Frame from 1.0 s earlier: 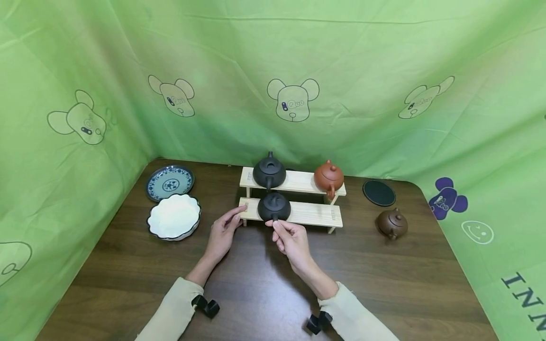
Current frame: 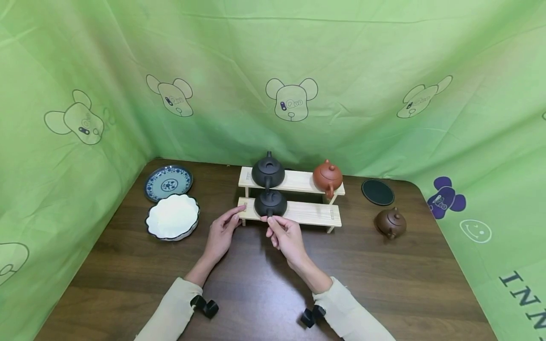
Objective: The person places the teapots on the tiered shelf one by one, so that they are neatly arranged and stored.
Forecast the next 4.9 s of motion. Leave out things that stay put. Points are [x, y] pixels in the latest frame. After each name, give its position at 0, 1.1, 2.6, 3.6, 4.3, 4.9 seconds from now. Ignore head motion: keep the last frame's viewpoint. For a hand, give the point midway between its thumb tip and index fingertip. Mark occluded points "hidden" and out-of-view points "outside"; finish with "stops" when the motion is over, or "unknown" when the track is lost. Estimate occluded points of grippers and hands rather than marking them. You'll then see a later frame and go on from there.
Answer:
right hand: [268, 221] [273, 223] [316, 232] [362, 231] [393, 235] [402, 238]

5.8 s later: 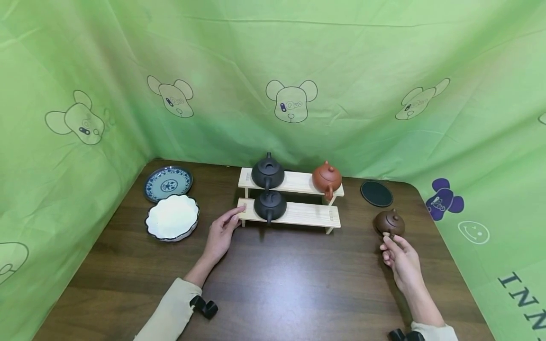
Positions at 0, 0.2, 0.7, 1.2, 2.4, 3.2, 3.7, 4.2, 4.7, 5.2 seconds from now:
dark brown clay teapot: [389, 224] [389, 224] [390, 224] [389, 225] [380, 224] [356, 224] [340, 225] [328, 222] [325, 216] [324, 212]
right hand: [391, 238] [391, 237] [396, 236] [395, 235] [388, 238] [364, 243] [347, 243] [334, 239] [331, 233] [330, 230]

